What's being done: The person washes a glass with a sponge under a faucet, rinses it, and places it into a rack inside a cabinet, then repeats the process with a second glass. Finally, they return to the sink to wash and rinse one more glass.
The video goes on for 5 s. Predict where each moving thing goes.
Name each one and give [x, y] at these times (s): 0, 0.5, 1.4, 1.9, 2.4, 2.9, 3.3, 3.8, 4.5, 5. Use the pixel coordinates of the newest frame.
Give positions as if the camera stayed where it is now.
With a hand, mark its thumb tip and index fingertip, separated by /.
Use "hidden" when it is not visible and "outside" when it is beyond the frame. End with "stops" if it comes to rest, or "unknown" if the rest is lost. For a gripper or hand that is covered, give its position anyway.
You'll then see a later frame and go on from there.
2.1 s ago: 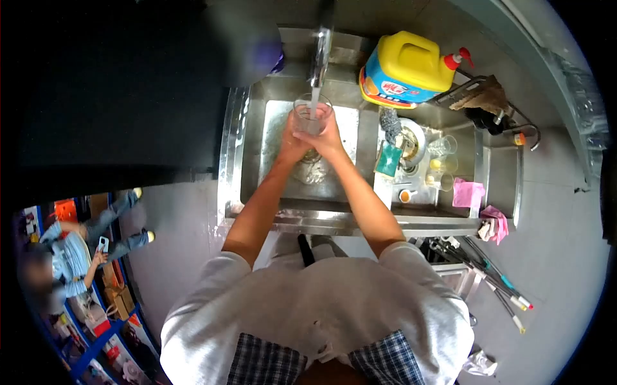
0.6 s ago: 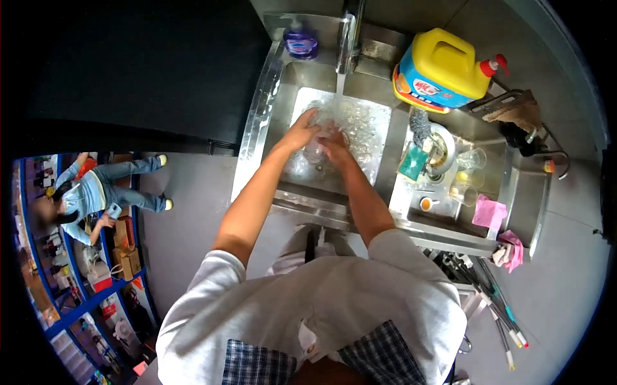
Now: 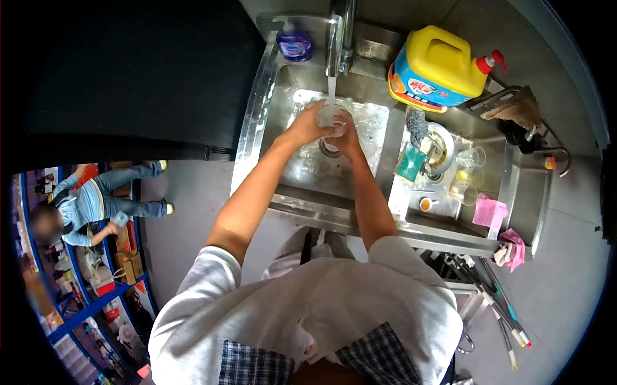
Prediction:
clear drinking glass: [332, 121] [325, 151] [333, 115] [324, 122] [330, 171] [300, 180] [260, 198] [276, 212] [286, 184] [199, 204]
black glass-paneled cabinet door: hidden hidden hidden hidden hidden [105, 137] [105, 137] [105, 137] [69, 173] [69, 244]
left hand: [335, 131]/[327, 100] [326, 122]/[321, 120] [336, 109]/[343, 118] [331, 141]/[317, 108] [334, 155]/[340, 162] [291, 154]/[302, 158] [260, 213]/[246, 161] [280, 193]/[295, 197] [162, 207]/[139, 190] [132, 289]/[119, 289]
right hand: [325, 127]/[331, 109] [330, 129]/[322, 129] [345, 96]/[344, 107] [342, 65]/[352, 61] [322, 140]/[322, 151] [302, 145]/[293, 153] [258, 185]/[259, 169] [268, 171]/[270, 168] [303, 164]/[283, 159] [184, 183]/[188, 163]

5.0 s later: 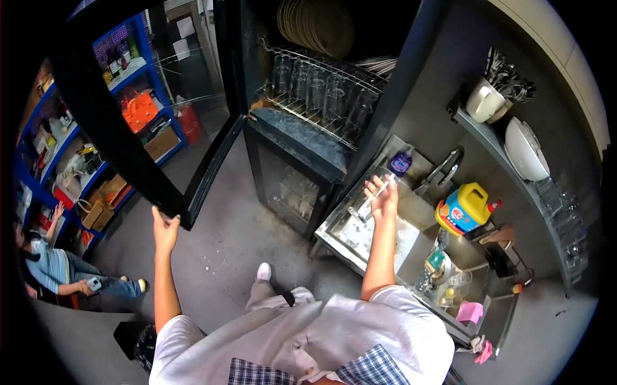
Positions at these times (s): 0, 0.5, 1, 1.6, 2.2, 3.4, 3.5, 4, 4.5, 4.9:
clear drinking glass: [372, 200] [282, 148] [275, 33] [318, 30] [366, 46] hidden hidden hidden hidden hidden
black glass-paneled cabinet door: [154, 111] [166, 49] [166, 49] [166, 49] [166, 49] [166, 49] [166, 49] [150, 109] [201, 152] [284, 140]
left hand: [177, 219]/[156, 204] [271, 166]/[271, 145] [284, 57]/[275, 40] [297, 32]/[308, 17] [353, 48]/[375, 41] [313, 59]/[320, 51] [263, 100]/[271, 96] [146, 195]/[140, 186] [218, 236]/[216, 221] [312, 185]/[314, 173]
right hand: [392, 182]/[386, 177] [296, 129]/[306, 129] [262, 32]/[291, 19] [325, 38]/[343, 28] [348, 61]/[370, 51] [360, 124]/[373, 111] [361, 160]/[366, 150] [390, 256]/[396, 255] [454, 297]/[460, 304] [454, 293]/[463, 300]

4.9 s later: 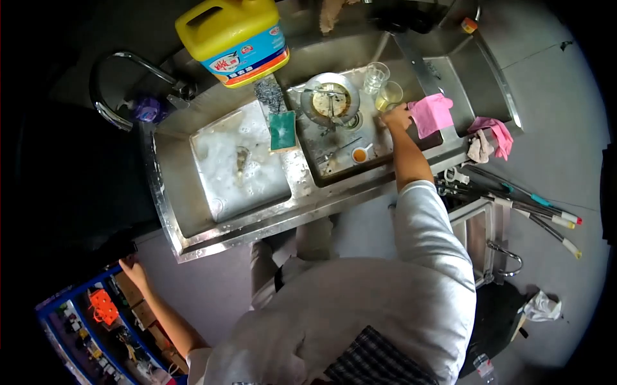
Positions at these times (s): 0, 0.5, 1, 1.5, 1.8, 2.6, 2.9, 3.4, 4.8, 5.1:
clear drinking glass: [388, 116] [293, 120] [202, 172] [214, 155] [210, 140] [213, 149] [214, 145] [204, 139] [197, 163] [200, 156]
left hand: [133, 258]/[123, 251] [150, 235]/[137, 217] [173, 164]/[189, 165] [180, 142]/[200, 144] [190, 136]/[199, 131] [189, 155]/[184, 141] [199, 158]/[203, 153] [172, 155]/[179, 138] [180, 182]/[178, 151] [185, 174]/[174, 145]
right hand: [380, 113]/[404, 107] [304, 107]/[298, 103] [173, 138]/[187, 151] [175, 113]/[174, 104] [201, 135]/[199, 145] [207, 134]/[201, 140] [201, 131]/[204, 135] [195, 122]/[195, 127] [168, 131]/[174, 131] [170, 106]/[176, 99]

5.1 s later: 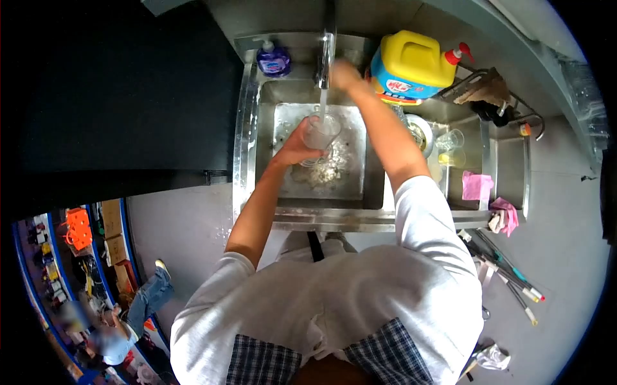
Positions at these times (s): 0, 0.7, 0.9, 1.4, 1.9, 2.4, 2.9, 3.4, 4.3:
clear drinking glass: [318, 138] [313, 171] [325, 169] [336, 155] [341, 140] [344, 144] [342, 148] [341, 163] [334, 174]
green and yellow sponge: [396, 152] [389, 149] [352, 158] [348, 159] [352, 139] [355, 145] [353, 147] [355, 157] [343, 174]
left hand: [324, 154]/[319, 119] [319, 172]/[311, 161] [329, 177]/[339, 156] [330, 170]/[347, 141] [335, 157]/[344, 128] [334, 156]/[351, 125] [340, 169]/[343, 150] [349, 179]/[348, 159] [326, 200]/[340, 172]
right hand: [320, 79]/[327, 76] [382, 155]/[394, 139] [353, 162]/[352, 154] [346, 157]/[337, 146] [356, 116]/[355, 124] [353, 134]/[344, 133] [353, 134]/[347, 131] [350, 130]/[349, 129] [365, 176]/[340, 165]

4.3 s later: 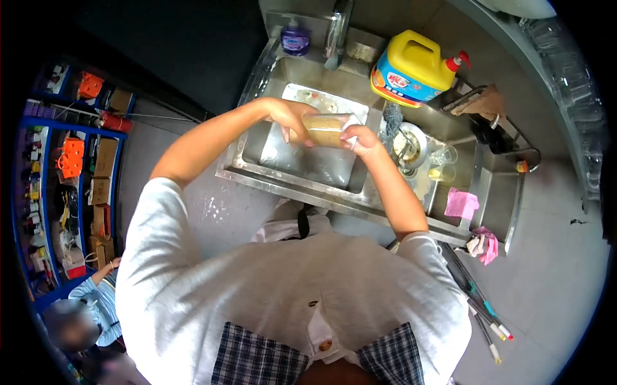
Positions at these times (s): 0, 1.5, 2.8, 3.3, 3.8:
clear drinking glass: [318, 130] [332, 141] [339, 104] [346, 111] [337, 100]
green and yellow sponge: [326, 130] [337, 144] [356, 108] [373, 83] [352, 96]
left hand: [304, 147]/[325, 132] [317, 143]/[346, 126] [332, 112]/[361, 85] [360, 98]/[360, 89] [338, 83]/[343, 86]
right hand: [346, 139]/[326, 127] [357, 134]/[331, 125] [374, 82]/[348, 86] [374, 88]/[380, 73] [354, 99]/[359, 87]

